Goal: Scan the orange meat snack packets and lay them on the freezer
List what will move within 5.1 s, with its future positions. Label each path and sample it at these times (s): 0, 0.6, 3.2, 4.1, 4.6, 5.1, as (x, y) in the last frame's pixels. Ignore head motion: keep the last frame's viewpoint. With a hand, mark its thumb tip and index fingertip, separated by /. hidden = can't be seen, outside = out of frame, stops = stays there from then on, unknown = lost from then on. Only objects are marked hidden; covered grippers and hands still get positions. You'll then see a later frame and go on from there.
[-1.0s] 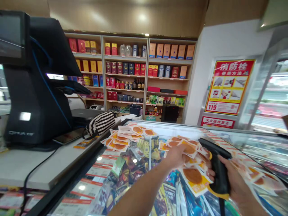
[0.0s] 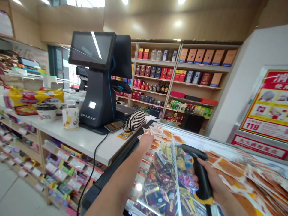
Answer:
black and yellow barcode scanner: (200, 170) (198, 173) (262, 184) (194, 166) (202, 167) outside
orange meat snack packet: (148, 138) (146, 142) (234, 167) hidden hidden hidden
orange meat snack packet: hidden hidden (157, 144) (155, 133) (159, 134) (201, 143)
left hand: (152, 139)/(152, 140) (148, 148)/(151, 143) (184, 160)/(182, 150) (149, 131)/(150, 131) (154, 131)/(155, 131) (195, 144)/(196, 141)
right hand: (196, 160)/(194, 169) (194, 162)/(191, 168) (253, 170)/(251, 177) (191, 155)/(189, 167) (199, 156)/(195, 160) outside

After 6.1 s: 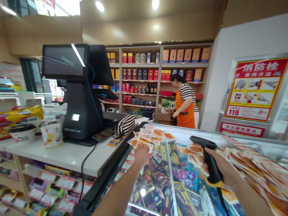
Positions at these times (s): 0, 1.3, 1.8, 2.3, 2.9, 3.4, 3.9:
black and yellow barcode scanner: (210, 159) (183, 163) (257, 169) (272, 177) (203, 161) (184, 162) (187, 168)
orange meat snack packet: (144, 146) (154, 138) (187, 137) (214, 155) (215, 159) stops
orange meat snack packet: hidden hidden (138, 142) (138, 142) (135, 142) (139, 138) (152, 135)
left hand: (151, 153)/(145, 146) (148, 135)/(149, 135) (181, 137)/(183, 137) (227, 173)/(231, 167) (144, 149)/(142, 142) (134, 138)/(136, 140) (145, 130)/(146, 130)
right hand: (203, 151)/(204, 158) (179, 152)/(177, 158) (249, 159)/(248, 167) (261, 165)/(262, 174) (198, 153)/(198, 161) (180, 152)/(180, 163) (182, 156)/(180, 163)

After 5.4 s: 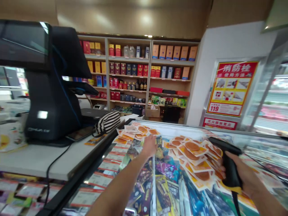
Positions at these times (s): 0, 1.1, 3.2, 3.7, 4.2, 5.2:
black and yellow barcode scanner: (229, 163) (166, 158) (258, 170) (206, 161) (167, 154) (154, 163)
orange meat snack packet: (122, 140) hidden hidden (193, 150) stops
right hand: (221, 155)/(222, 161) (162, 149)/(162, 157) (247, 160)/(247, 165) unknown

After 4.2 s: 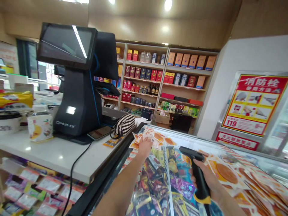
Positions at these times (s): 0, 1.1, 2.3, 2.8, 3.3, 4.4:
black and yellow barcode scanner: (198, 172) (186, 182) outside (261, 184) (249, 184) (199, 176)
orange meat snack packet: (145, 142) (147, 140) (206, 158) hidden hidden hidden
left hand: (150, 145)/(153, 146) (141, 147)/(140, 138) (205, 166)/(208, 162) (172, 145)/(171, 138) (171, 146)/(164, 141) unknown
right hand: (193, 161)/(192, 171) (183, 167)/(181, 181) outside (254, 174)/(251, 179) (243, 174)/(241, 183) (196, 163)/(192, 170)

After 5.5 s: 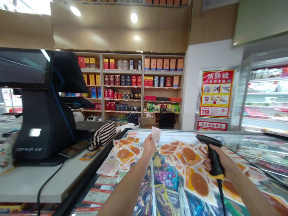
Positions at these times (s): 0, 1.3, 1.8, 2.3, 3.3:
black and yellow barcode scanner: (213, 156) (148, 164) (145, 163) (158, 159) (235, 160)
orange meat snack packet: hidden hidden (112, 141) (128, 139) hidden
right hand: (208, 148)/(208, 153) (145, 154)/(144, 164) (143, 152)/(140, 165) (156, 149)/(153, 156) (228, 152)/(227, 157)

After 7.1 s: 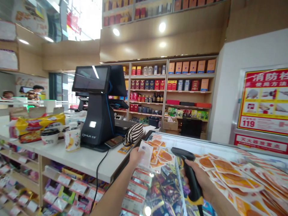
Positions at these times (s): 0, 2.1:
black and yellow barcode scanner: (190, 173) (204, 173)
right hand: (185, 160)/(184, 173) (198, 161)/(198, 171)

